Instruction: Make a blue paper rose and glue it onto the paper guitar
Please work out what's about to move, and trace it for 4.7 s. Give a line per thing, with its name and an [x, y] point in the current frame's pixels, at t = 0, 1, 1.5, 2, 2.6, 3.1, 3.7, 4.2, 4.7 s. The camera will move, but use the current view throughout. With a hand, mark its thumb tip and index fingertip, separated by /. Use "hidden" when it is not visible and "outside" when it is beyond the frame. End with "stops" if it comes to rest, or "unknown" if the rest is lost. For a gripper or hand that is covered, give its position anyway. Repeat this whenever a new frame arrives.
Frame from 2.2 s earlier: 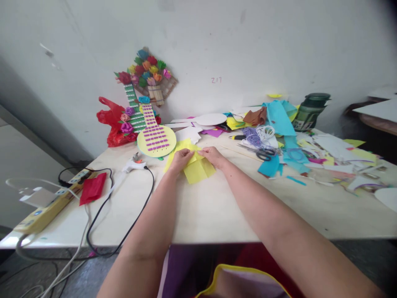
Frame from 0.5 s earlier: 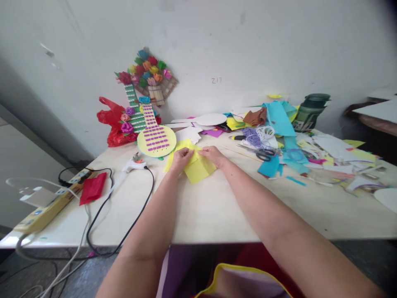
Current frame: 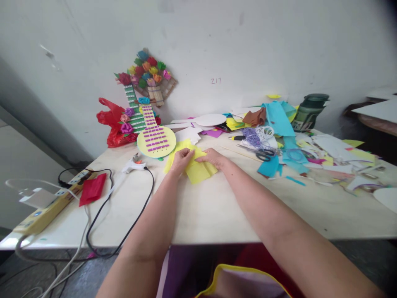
folded yellow crepe paper strip: [197, 164] [195, 154] [194, 153] [195, 152] [193, 154] [195, 156] stops
left hand: [195, 151]/[190, 158] [185, 145]/[182, 153] [184, 146]/[184, 152] [188, 147]/[187, 151] [188, 150]/[187, 156] [190, 150]/[188, 157] [189, 151]/[187, 158] [188, 150]/[187, 158] [191, 152]/[187, 159]
right hand: [195, 161]/[196, 158] [204, 142]/[198, 146] [194, 152]/[195, 151] [194, 154]/[196, 148] [192, 159]/[194, 152] [198, 152]/[198, 151] [197, 152]/[194, 149] [198, 156]/[192, 150] [197, 149]/[192, 153]

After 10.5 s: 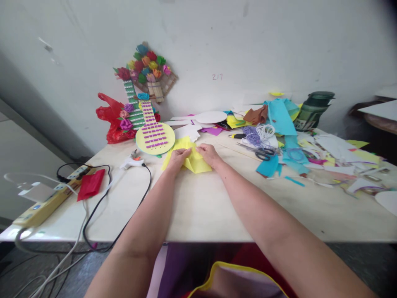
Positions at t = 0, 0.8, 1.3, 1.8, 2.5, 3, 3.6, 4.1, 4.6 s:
left hand: [192, 150]/[190, 157] [192, 151]/[188, 156] [189, 148]/[186, 154] [189, 148]/[186, 154] [196, 153]/[191, 158] [198, 157]/[193, 160] [198, 156]/[193, 160] [198, 156]/[192, 159] [194, 150]/[191, 153]

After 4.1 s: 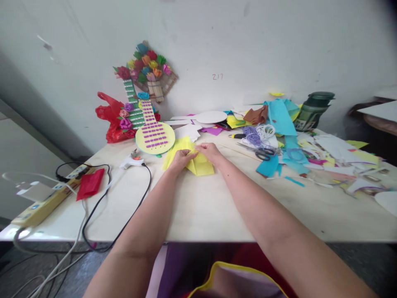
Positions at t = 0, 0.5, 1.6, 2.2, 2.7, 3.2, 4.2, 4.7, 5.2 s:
folded yellow crepe paper strip: [197, 161] [195, 156] [190, 152] [190, 150] [192, 151] [193, 151] [188, 147] stops
right hand: [195, 148]/[199, 153] [197, 145]/[200, 150] [197, 152]/[196, 151] [198, 150]/[199, 153] [200, 150]/[202, 153] [201, 150]/[202, 152] [199, 155]/[195, 153] [195, 154]/[196, 155] [194, 152]/[198, 154]

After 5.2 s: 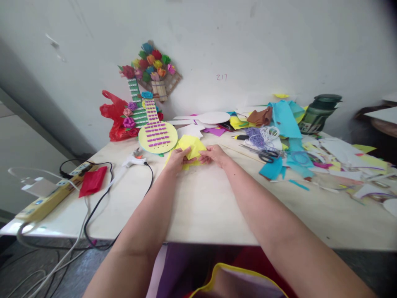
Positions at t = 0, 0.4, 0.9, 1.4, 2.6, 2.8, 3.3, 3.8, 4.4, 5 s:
left hand: [192, 148]/[193, 149] [194, 150]/[194, 151] [194, 150]/[196, 151] [194, 150]/[196, 152] [197, 154]/[197, 154] [197, 153]/[196, 154] [197, 153]/[194, 157] [196, 151]/[194, 152] stops
right hand: [197, 152]/[201, 154] [198, 153]/[199, 152] [197, 154]/[198, 153] [197, 154]/[198, 153] [197, 153]/[200, 154] [197, 150]/[201, 155] [198, 152]/[201, 155] [196, 152]/[198, 155] [192, 154]/[194, 157] [191, 155]/[194, 159]

